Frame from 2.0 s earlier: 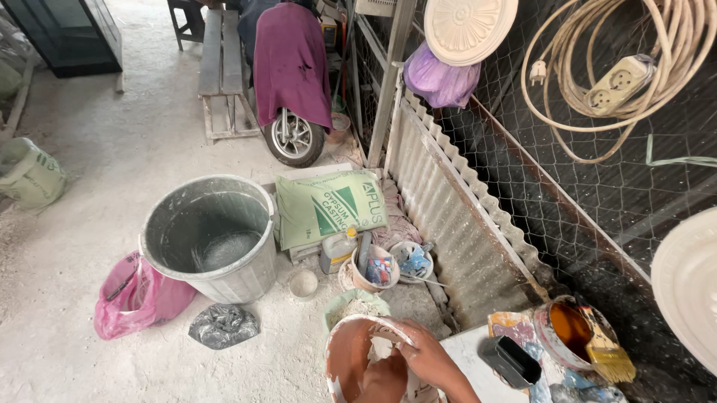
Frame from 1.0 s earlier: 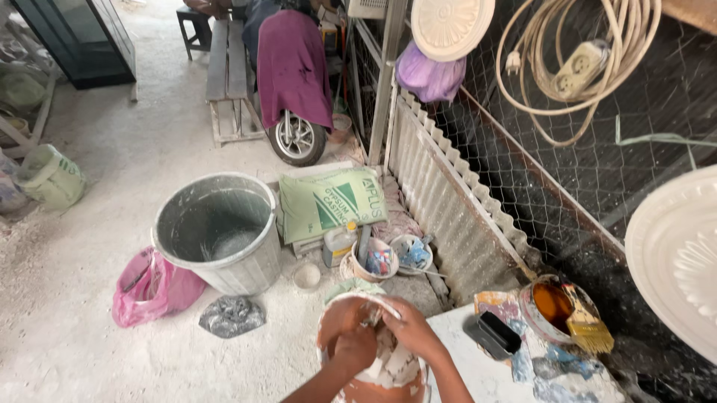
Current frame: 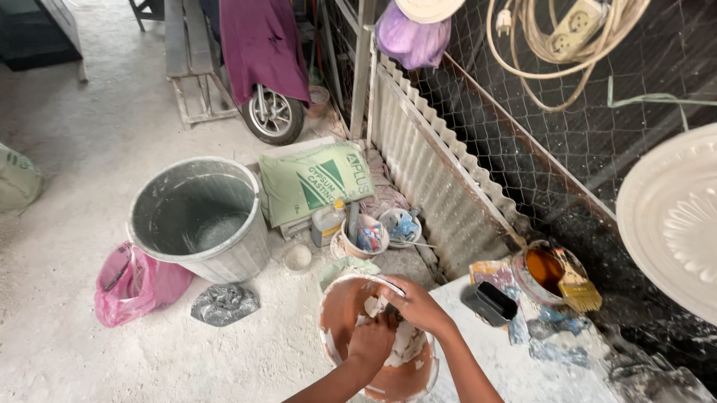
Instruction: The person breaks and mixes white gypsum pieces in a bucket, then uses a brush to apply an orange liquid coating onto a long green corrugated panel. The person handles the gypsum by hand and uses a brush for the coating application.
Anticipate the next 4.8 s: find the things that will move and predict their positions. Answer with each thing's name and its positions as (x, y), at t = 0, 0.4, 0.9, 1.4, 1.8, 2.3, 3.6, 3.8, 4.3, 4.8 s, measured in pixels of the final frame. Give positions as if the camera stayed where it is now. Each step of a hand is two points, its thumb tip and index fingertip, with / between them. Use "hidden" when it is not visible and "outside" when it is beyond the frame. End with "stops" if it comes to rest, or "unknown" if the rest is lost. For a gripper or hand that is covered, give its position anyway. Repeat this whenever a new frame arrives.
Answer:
orange plastic bucket: (378, 338) (379, 327) (380, 327) (380, 330) (383, 327) (384, 325) (383, 317) (383, 314) (384, 319) (380, 335)
left hand: (383, 334)/(383, 322) (403, 315)/(399, 304) (398, 340)/(397, 324) (399, 361)/(400, 340) (405, 357)/(401, 350) (403, 357)/(403, 346) (381, 355)/(378, 343) (385, 356)/(379, 345) (390, 371)/(377, 358) (352, 389)/(367, 375)
right hand: (381, 290)/(377, 278) (387, 287)/(384, 274) (386, 286)/(385, 275) (381, 290)/(379, 280) (385, 287)/(386, 279) (391, 281)/(397, 278) (389, 273)/(396, 272) stops

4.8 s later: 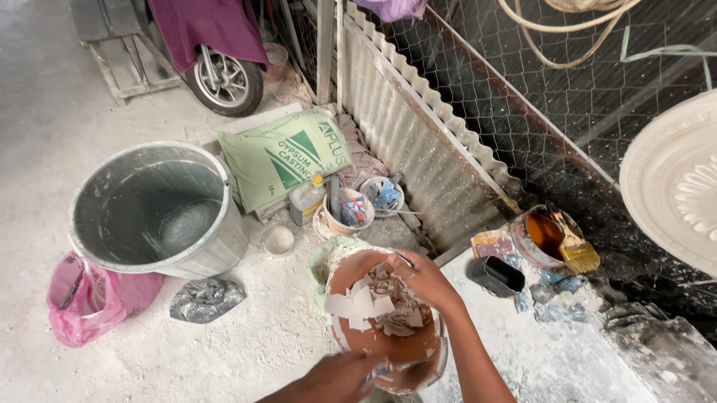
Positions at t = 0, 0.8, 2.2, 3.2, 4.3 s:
orange plastic bucket: (387, 320) (394, 314) (393, 314) (395, 319) (409, 328)
purple-handled scraper: (390, 367) (332, 310) (334, 313) (341, 321) (439, 377)
left hand: (365, 378)/(378, 362) (318, 334)/(335, 311) (319, 326)/(316, 314) (328, 342)/(324, 328) (447, 372)/(448, 354)
right hand: (390, 260)/(398, 254) (404, 253)/(412, 249) (389, 254)/(395, 248) (404, 261)/(402, 252) (456, 289)/(445, 281)

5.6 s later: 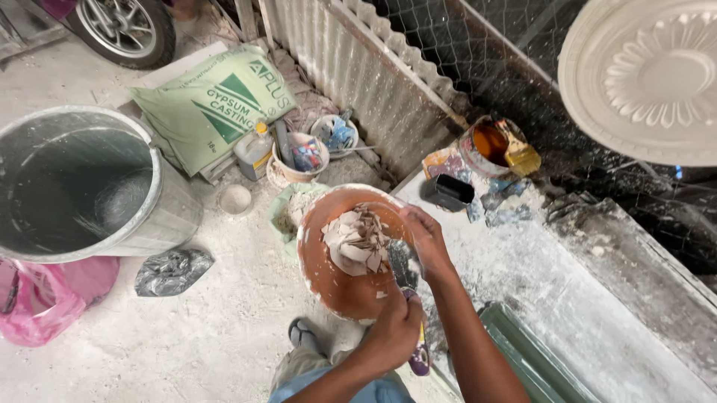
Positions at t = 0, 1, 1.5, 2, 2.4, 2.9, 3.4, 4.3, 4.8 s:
orange plastic bucket: (358, 253) (362, 244) (381, 252) (398, 278) (394, 254) (394, 252) (382, 250) (378, 252) (373, 257)
purple-handled scraper: (410, 300) (417, 288) (400, 262) (412, 297) (400, 279) (427, 245) (413, 293) (404, 287) (404, 271)
left hand: (416, 298)/(410, 292) (399, 295)/(392, 277) (387, 280)/(382, 267) (398, 306)/(393, 297) (408, 247)/(409, 253) (418, 229)/(427, 231) (420, 249)/(419, 254) (412, 248)/(408, 244) (408, 244)/(407, 237)
right hand: (405, 212)/(398, 215) (415, 205)/(403, 197) (446, 219)/(434, 209) (423, 226)/(420, 216) (427, 214)/(428, 203) (439, 210)/(426, 201) (414, 202)/(405, 193) (401, 203)/(387, 192) (379, 210)/(368, 196)

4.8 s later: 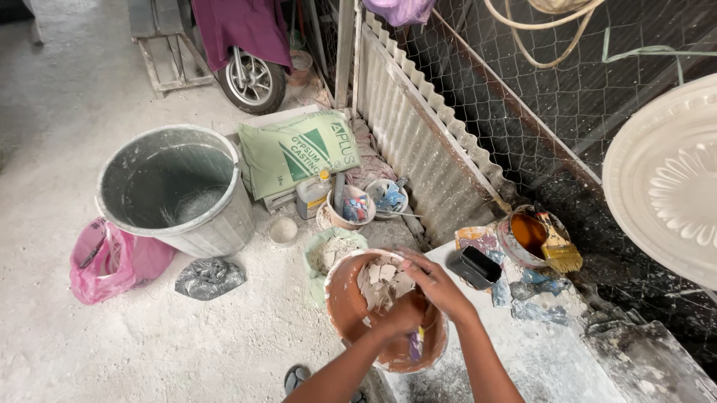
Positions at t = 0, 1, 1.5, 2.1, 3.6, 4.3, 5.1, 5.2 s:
orange plastic bucket: (387, 310) (383, 305) (379, 307) (379, 300) (376, 297) stops
purple-handled scraper: (417, 339) (392, 357) hidden hidden (399, 317) (394, 290) (388, 260) (383, 262)
left hand: (427, 311)/(428, 305) (405, 336)/(393, 334) (369, 327)/(369, 322) (371, 334)/(371, 326) (398, 330)/(393, 333) (386, 305)/(391, 299) (373, 281)/(383, 268) (361, 291)/(368, 281)
right hand: (404, 264)/(398, 250) (408, 259)/(403, 249) (401, 263)/(396, 254) (406, 257)/(405, 250) (400, 250)/(401, 247) (389, 239)/(389, 239) (392, 244)/(394, 243) (391, 244)/(396, 240)

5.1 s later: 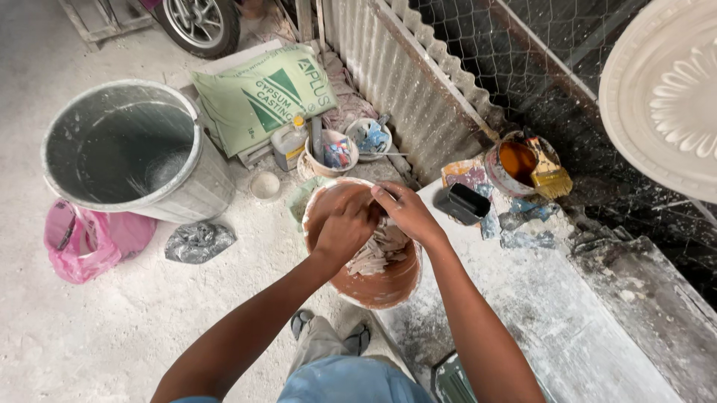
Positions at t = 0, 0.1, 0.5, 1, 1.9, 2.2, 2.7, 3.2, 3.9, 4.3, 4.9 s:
orange plastic bucket: (362, 242) (360, 242) (355, 244) (366, 246) (464, 267) (460, 289) (313, 223) (338, 176) (383, 192) (399, 234) (544, 312)
purple-handled scraper: (371, 209) (367, 211) hidden hidden (397, 237) (401, 237) (408, 238) (408, 238) (408, 238) (407, 241) (407, 244)
left hand: (359, 229)/(368, 214) (349, 240)/(355, 229) (352, 227)/(353, 226) (344, 243)/(346, 243) (398, 270)/(392, 238) (385, 250)/(393, 238) (248, 214)/(274, 223) (307, 162)/(304, 143) (324, 147)/(325, 99) (334, 182)/(360, 193) (407, 278)/(386, 261)
right hand: (374, 190)/(377, 188) (374, 190)/(379, 184) (366, 199)/(372, 191) (387, 197)/(386, 193) (507, 296)/(532, 288) (523, 302)/(533, 281) (385, 208)/(366, 203) (379, 197)/(364, 184) (436, 217)/(424, 200) (451, 259)/(457, 241) (566, 367)/(572, 357)

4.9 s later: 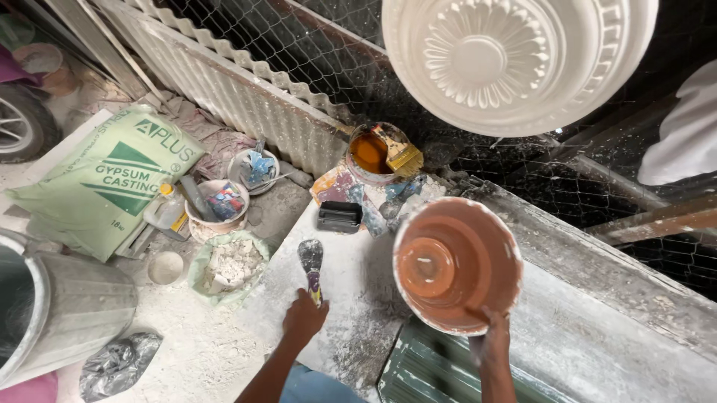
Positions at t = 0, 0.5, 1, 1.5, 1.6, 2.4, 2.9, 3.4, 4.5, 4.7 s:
orange plastic bucket: (456, 266) (494, 300) (410, 336) (402, 350) (398, 348) (392, 342) (392, 353) (401, 342) (360, 306) (329, 291)
purple-handled scraper: (313, 272) (385, 247) (381, 239) (381, 239) (381, 239) (381, 239) (381, 239) (381, 239) hidden hidden
small black plastic container: (339, 217) (339, 217) (351, 216) (389, 215) (404, 217) (412, 218) stops
wide yellow paintbrush: (399, 154) (399, 154) (399, 154) (399, 154) (399, 154) (393, 147) (390, 150) (389, 134) (342, 131) (280, 144)
left hand: (331, 298)/(307, 292) (381, 267)/(372, 255) (350, 239)/(348, 202) (377, 246)/(384, 213) (395, 248)/(402, 214) (403, 156)/(397, 159) (390, 171)/(393, 159) (390, 157)/(395, 149) (332, 142)/(330, 133) (256, 152)/(267, 143)
right hand: (489, 306)/(491, 293) (511, 351)/(514, 334) (446, 376)/(441, 365) (439, 377)/(448, 370) (437, 374)/(449, 366) (429, 361)/(446, 363) (425, 368)/(443, 371) (436, 362)/(454, 365) (409, 326)/(414, 324) (379, 311)/(390, 299)

